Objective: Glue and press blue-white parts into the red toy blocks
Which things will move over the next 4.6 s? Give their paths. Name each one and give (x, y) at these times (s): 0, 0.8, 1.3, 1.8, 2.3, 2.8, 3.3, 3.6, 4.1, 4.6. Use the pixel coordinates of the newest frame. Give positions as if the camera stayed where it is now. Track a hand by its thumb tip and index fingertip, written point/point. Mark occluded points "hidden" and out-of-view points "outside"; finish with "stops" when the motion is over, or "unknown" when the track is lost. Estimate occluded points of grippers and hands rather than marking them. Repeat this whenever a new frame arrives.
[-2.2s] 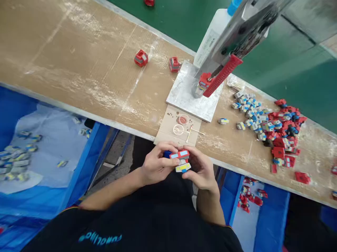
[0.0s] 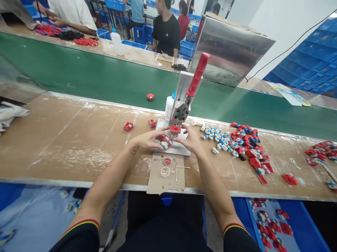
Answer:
red toy block with blue-white insert: (165, 141) (153, 136) (155, 130) (172, 130) (175, 132) (176, 132) (176, 133) (174, 132) (176, 131) (178, 131)
red toy block with blue-white insert: (175, 131) hidden hidden hidden hidden (206, 115) stops
red toy block: (150, 97) (150, 97) (159, 91) (166, 92) (199, 95) (193, 147) (184, 145) (187, 151) (177, 151) (179, 153)
red press lever handle: (198, 75) (198, 75) (198, 75) (198, 75) (200, 73) (182, 137) (183, 138) (180, 132) (182, 135) (192, 138)
left hand: (164, 150)/(170, 141) (151, 145)/(154, 134) (155, 139)/(154, 128) (172, 134)/(172, 129) (174, 136)/(173, 131) (175, 135)/(174, 131) (175, 136)/(176, 131) stops
right hand: (173, 136)/(179, 128) (193, 106)/(194, 103) (160, 85)/(159, 89) (197, 89)/(198, 90) (190, 100)/(204, 64) (182, 151)/(176, 140) (172, 144)/(176, 138) (177, 148)/(179, 148) (171, 142)/(175, 137) (180, 144)/(187, 125)

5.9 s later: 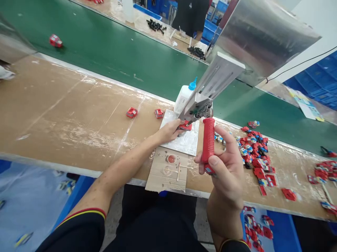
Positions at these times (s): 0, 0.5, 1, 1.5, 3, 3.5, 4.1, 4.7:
red toy block: (210, 169) (197, 157) (208, 170) (167, 199) (155, 183) (156, 186) (152, 178) (157, 182)
thin wooden glue swab: hidden hidden hidden hidden (174, 189) (168, 187) (173, 170) (165, 182)
red press lever handle: (209, 140) (197, 138) (192, 130) stops
left hand: (183, 131)/(185, 126) (183, 131)/(185, 127) (180, 130)/(184, 124) (166, 206)/(171, 192) (158, 187)/(159, 177) (161, 191)/(158, 182) (155, 181)/(154, 173) (161, 187)/(159, 177)
right hand: (209, 154)/(212, 127) (187, 149)/(190, 142) (216, 164)/(209, 163) (160, 210)/(165, 199) (179, 188)/(184, 189) (171, 186)/(174, 189) (176, 167)/(175, 171) (168, 182)/(171, 183)

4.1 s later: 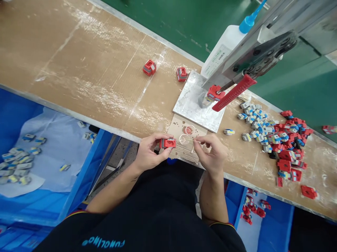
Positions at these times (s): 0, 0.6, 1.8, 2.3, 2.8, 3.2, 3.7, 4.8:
red toy block: (168, 143) (173, 148) (170, 147) (168, 144) (170, 147) (164, 141) (167, 144) (193, 162)
blue-white toy part: (229, 132) (229, 132) (229, 132) (229, 132) (229, 132) (229, 132) (228, 130) (202, 174)
thin wooden glue swab: (193, 140) (186, 149) (186, 150) (193, 140) (185, 148) (190, 142) (186, 142) (186, 142)
left hand: (171, 147)/(170, 139) (177, 154)/(177, 144) (172, 151)/(174, 145) (170, 149)/(172, 142) (173, 150)/(175, 143) (167, 145)/(166, 138) (168, 147)/(167, 137) (197, 177)/(201, 169)
right hand: (195, 138)/(194, 142) (187, 150)/(191, 152) (191, 150)/(193, 156) (194, 139)/(193, 142) (188, 149)/(189, 154) (188, 142)/(188, 144) (228, 132)/(228, 130) (201, 193)/(199, 161)

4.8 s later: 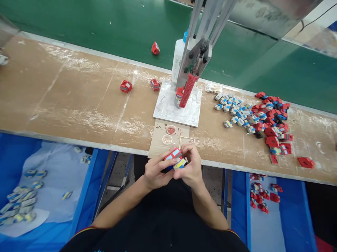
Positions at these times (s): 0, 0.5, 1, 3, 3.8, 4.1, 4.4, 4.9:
red toy block: (173, 156) (177, 161) (159, 108) (177, 85) (182, 93) stops
blue-white toy part: (180, 165) (179, 171) (160, 117) hidden (181, 102) (181, 103) hidden hidden
red toy block: (155, 48) (155, 48) (155, 48) hidden (236, 93) (237, 102) (189, 126) (192, 113)
red press lever handle: (188, 90) (188, 90) (187, 89) (215, 23) (209, 46) (187, 85) (190, 74) (184, 70)
left hand: (180, 170)/(179, 161) (182, 178)/(177, 157) (160, 126)/(166, 104) (175, 94)/(170, 84) (181, 101)/(181, 93) (181, 101)/(181, 92) stops
right hand: (176, 180)/(181, 155) (188, 185)/(168, 155) (175, 119)/(176, 115) (212, 23)/(213, 21) unknown

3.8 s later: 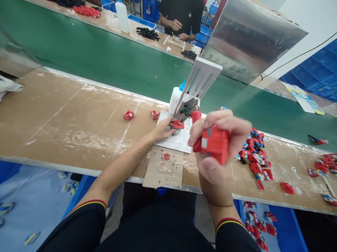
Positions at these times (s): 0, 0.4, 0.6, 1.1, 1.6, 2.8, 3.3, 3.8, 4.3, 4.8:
red toy block: (215, 143) (216, 151) (183, 161) (185, 159) (172, 160) (140, 186) (153, 175) (147, 176) (151, 182) (154, 183)
thin wooden glue swab: (165, 169) (165, 169) (165, 169) (165, 169) (165, 169) (165, 169) (166, 169) (179, 168) (175, 181) (179, 183)
red press lever handle: (196, 128) (183, 135) (185, 126) (182, 127) stops
left hand: (176, 130)/(177, 123) (177, 129)/(177, 123) (177, 129)/(177, 123) (178, 129)/(179, 123) (178, 129)/(180, 123) (138, 182)/(144, 178) (157, 174)/(163, 167) (150, 179)/(149, 169) (146, 176)/(155, 175) (160, 188)/(157, 176)
right hand: (204, 157)/(209, 127) (208, 163)/(209, 142) (168, 169)/(164, 152) (172, 168)/(166, 146) (163, 171)/(160, 153) (163, 196)/(170, 177) (167, 168)/(164, 171) (182, 169)/(185, 171) (175, 181)/(181, 180) (182, 182)/(183, 178)

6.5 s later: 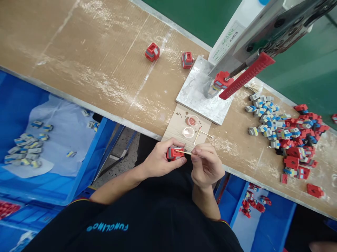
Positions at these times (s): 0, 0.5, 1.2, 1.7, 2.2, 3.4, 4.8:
red toy block: (175, 153) (174, 151) (173, 144) (175, 147) (169, 142) (168, 143) (158, 135)
thin wooden glue swab: (188, 153) (196, 154) (192, 149) (185, 149) (195, 134) (198, 136) (188, 134)
left hand: (187, 159)/(184, 150) (183, 156)/(180, 148) (182, 150)/(175, 142) (185, 153)/(177, 144) (179, 148)/(171, 140) (177, 148)/(172, 140) (167, 139)/(157, 130)
right hand: (194, 154)/(191, 152) (204, 151)/(206, 148) (200, 149)/(198, 147) (190, 149)/(187, 149) (196, 134)/(192, 133) (199, 136)/(195, 135) (226, 136)/(230, 124)

